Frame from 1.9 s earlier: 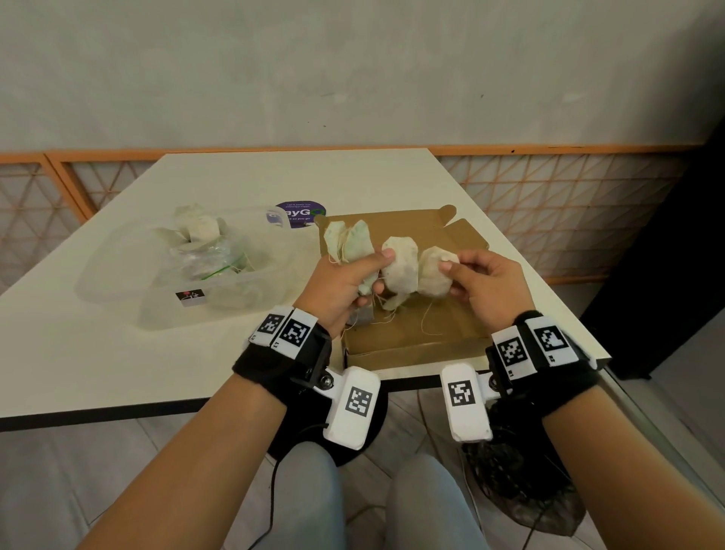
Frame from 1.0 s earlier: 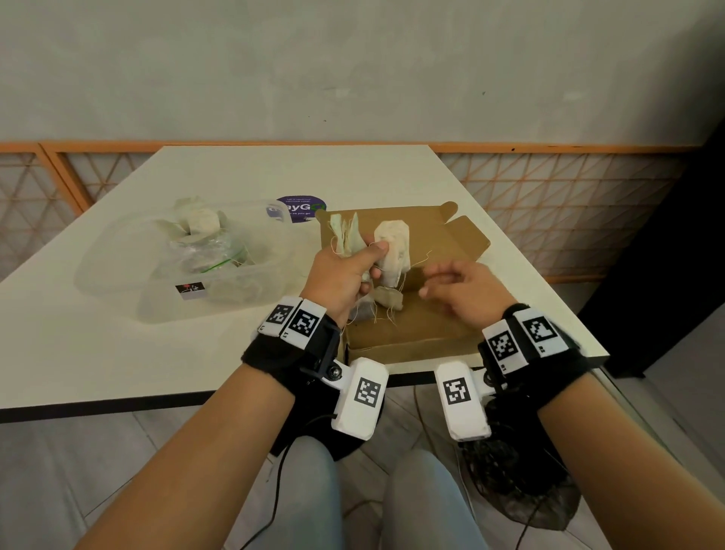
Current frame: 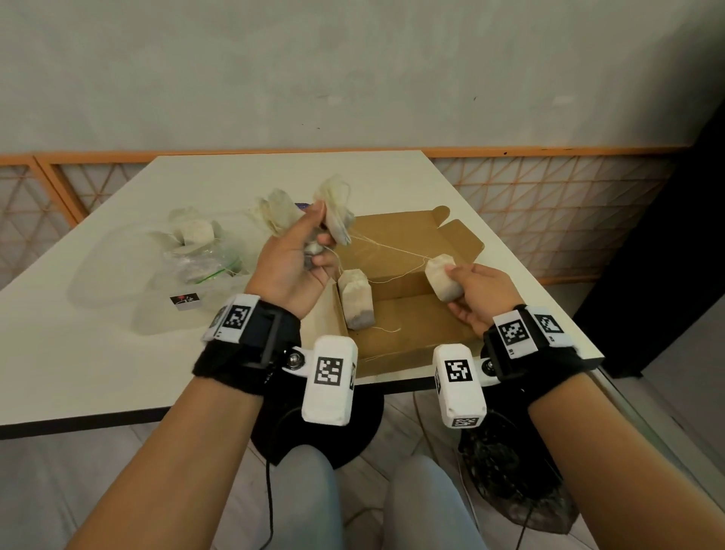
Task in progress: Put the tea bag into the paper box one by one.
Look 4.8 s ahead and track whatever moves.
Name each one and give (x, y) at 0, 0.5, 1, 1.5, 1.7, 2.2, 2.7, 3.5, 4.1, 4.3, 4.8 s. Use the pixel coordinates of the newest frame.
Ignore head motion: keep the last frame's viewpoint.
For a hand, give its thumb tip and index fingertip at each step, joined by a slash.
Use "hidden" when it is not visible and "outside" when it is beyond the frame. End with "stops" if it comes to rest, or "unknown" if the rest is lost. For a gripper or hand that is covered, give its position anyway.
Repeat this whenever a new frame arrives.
white tea bag: (442, 278) (419, 261) (411, 253) (401, 255) (400, 276) (398, 276) (397, 267) (400, 268) (371, 314) (366, 325) (361, 321)
bunch of tea bags: (283, 215) (367, 242) (368, 238) (354, 241) (349, 244) (350, 241) (350, 239) (366, 257) (300, 296) (311, 305) (308, 305)
left hand: (322, 204)/(332, 209) (405, 251)/(402, 257) (399, 242)/(400, 248) (390, 243)/(386, 248) (391, 239)/(386, 256) (389, 253)/(385, 255) (384, 250)/(382, 251) (403, 271)/(398, 272) (338, 297)/(331, 291) (350, 313)/(344, 299) (343, 309)/(336, 295)
right hand: (445, 262)/(448, 269) (431, 249)/(431, 251) (407, 257)/(412, 250) (399, 267)/(397, 251) (399, 280)/(398, 269) (400, 275)/(404, 259) (413, 264)/(415, 256) (400, 259)/(399, 255) (370, 304)/(371, 303) (364, 319)/(361, 313) (378, 317)/(385, 297)

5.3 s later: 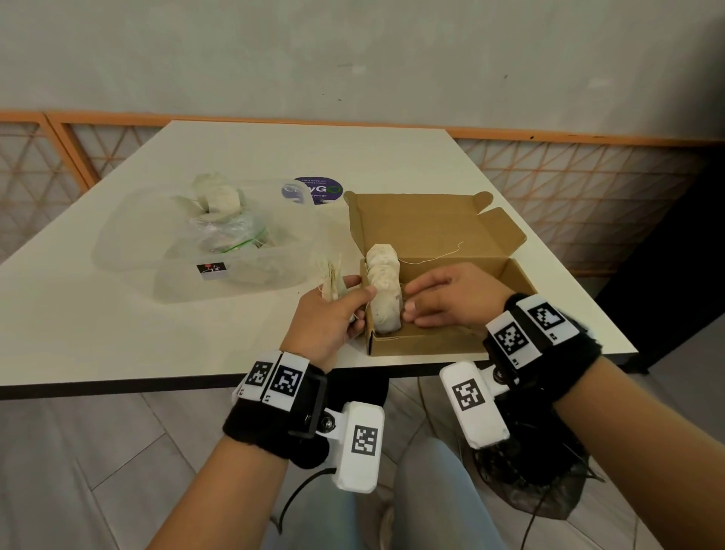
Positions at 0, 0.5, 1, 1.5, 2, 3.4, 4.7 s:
bunch of tea bags: (332, 281) (333, 278) (332, 276) (345, 267) (344, 251) (368, 234) (341, 262)
white tea bag: hidden hidden hidden hidden (384, 248) (389, 274) hidden
left hand: (372, 286)/(366, 276) (372, 287)/(368, 279) (366, 290)/(363, 279) (348, 273)/(353, 268) (346, 254)/(353, 260) (372, 257)/(380, 248) (341, 277)/(354, 271)
right hand: (407, 310)/(403, 295) (388, 312)/(384, 317) (360, 256)/(350, 261) (340, 265)/(337, 260) (387, 236)/(394, 239) (387, 257)/(392, 250) (367, 277)/(359, 275)

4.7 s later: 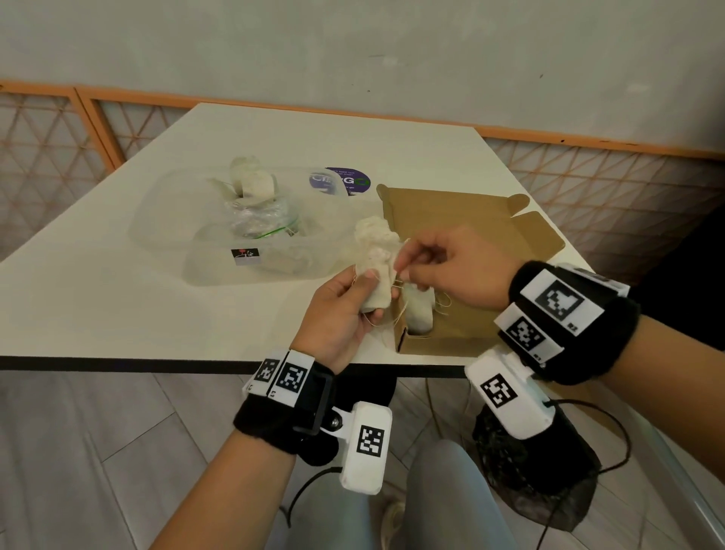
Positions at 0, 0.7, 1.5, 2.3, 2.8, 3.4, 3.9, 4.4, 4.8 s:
bunch of tea bags: (375, 256) (372, 272) (372, 274) (374, 263) (381, 269) (379, 281) (370, 268) (364, 267) (366, 256)
white tea bag: hidden hidden (390, 279) (412, 254) (409, 243) (405, 231) (395, 271) (386, 301) (403, 293)
left hand: (375, 272)/(388, 266) (392, 284)/(393, 269) (372, 288)/(388, 266) (373, 280)/(386, 261) (377, 274)/(397, 267) (370, 268)/(397, 263) (364, 269)/(384, 266) (353, 258)/(386, 258) (368, 267)/(382, 265)
right hand: (403, 273)/(395, 271) (383, 263)/(383, 254) (386, 260)/(389, 251) (401, 232)/(400, 232) (392, 242)/(387, 232) (403, 210)/(408, 209) (377, 265)/(379, 261) (369, 283)/(365, 275) (395, 274)/(383, 264)

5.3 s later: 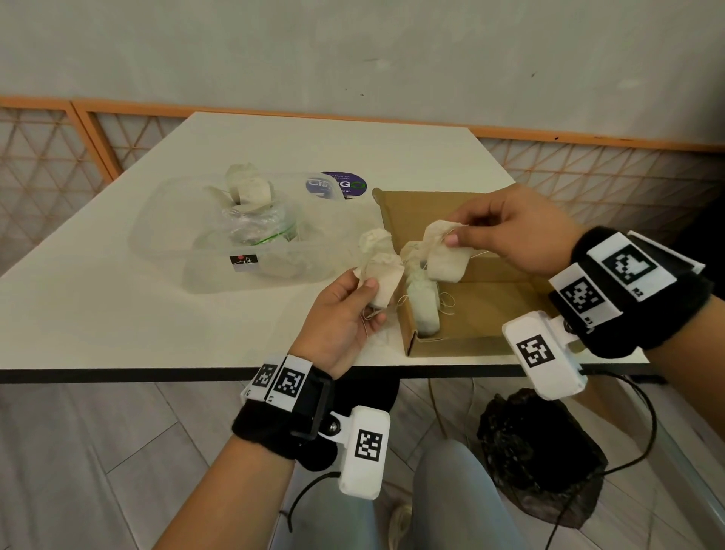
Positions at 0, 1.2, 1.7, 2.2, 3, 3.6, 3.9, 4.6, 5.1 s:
bunch of tea bags: (379, 270) (425, 190) (423, 217) (432, 232) (458, 244) (460, 264) (459, 296) (446, 303) (495, 277)
white tea bag: (446, 252) (443, 228) (454, 251) (462, 244) (466, 248) (462, 269) (465, 301) (450, 309) (500, 283)
left hand: (377, 280)/(386, 271) (421, 204)/(433, 201) (432, 203)/(441, 217) (439, 222)/(446, 241) (482, 241)/(487, 243) (453, 269)/(458, 272) (404, 259)/(403, 248) (423, 280)/(424, 279) (436, 258)/(463, 235)
right hand: (444, 238)/(435, 231) (452, 206)/(451, 200) (450, 231)/(441, 214) (456, 222)/(455, 211) (458, 226)/(455, 211) (457, 245)/(464, 234) (451, 281)/(453, 270) (441, 286)/(444, 271) (493, 259)/(498, 244)

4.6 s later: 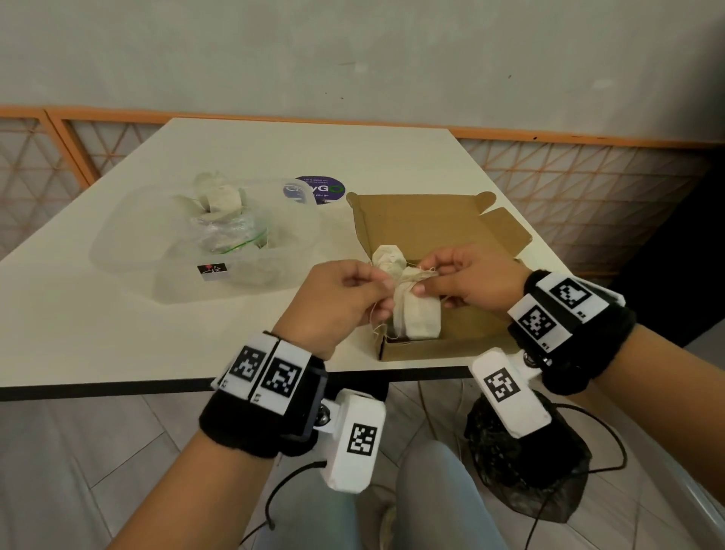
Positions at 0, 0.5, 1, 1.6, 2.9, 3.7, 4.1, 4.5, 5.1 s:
bunch of tea bags: (417, 306) (466, 280) (450, 260) (428, 310) (405, 311) (412, 314) stops
white tea bag: (423, 312) (473, 286) (459, 267) (434, 314) (406, 318) (416, 319) stops
left hand: (391, 284)/(392, 284) (403, 262)/(427, 239) (434, 299)/(438, 261) (366, 291)/(376, 263) (384, 304)/(382, 269) (378, 259)/(391, 262) (393, 297)/(390, 266) (397, 288)/(399, 301) (395, 292)/(391, 261)
right hand: (411, 290)/(414, 275) (461, 261)/(465, 246) (448, 243)/(454, 227) (416, 295)/(415, 282) (414, 328)/(419, 326) (443, 277)/(433, 262) (412, 302)/(398, 285) (464, 275)/(445, 273) (436, 294)/(419, 292)

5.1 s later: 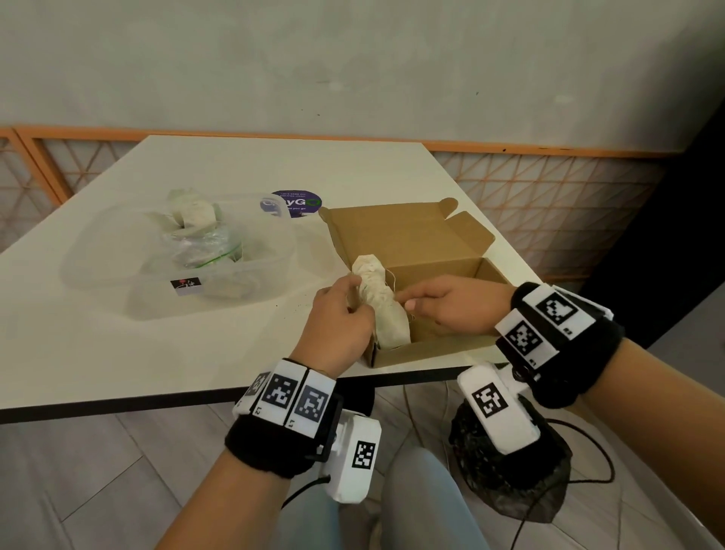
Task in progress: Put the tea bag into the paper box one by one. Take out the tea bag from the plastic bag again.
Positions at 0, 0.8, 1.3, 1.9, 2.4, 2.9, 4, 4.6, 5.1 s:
clear plastic bag of tea bags: (203, 238) (203, 238) (207, 245) (215, 255) (223, 252) (227, 247) (157, 210) (134, 195) (113, 196)
left hand: (369, 300)/(365, 270) (160, 211)/(155, 216) (214, 227)/(213, 246) (191, 248)/(198, 248) (217, 246)/(228, 240) (201, 264)/(218, 260) (123, 220)/(124, 213) (98, 212)/(104, 206) (75, 209)/(51, 199)
right hand: (407, 301)/(393, 299) (194, 220)/(213, 184) (217, 248)/(226, 269) (207, 247)/(216, 237) (230, 253)/(245, 239) (236, 236)/(204, 207) (257, 260)/(241, 262) (232, 259)/(215, 236) (229, 253)/(188, 243)

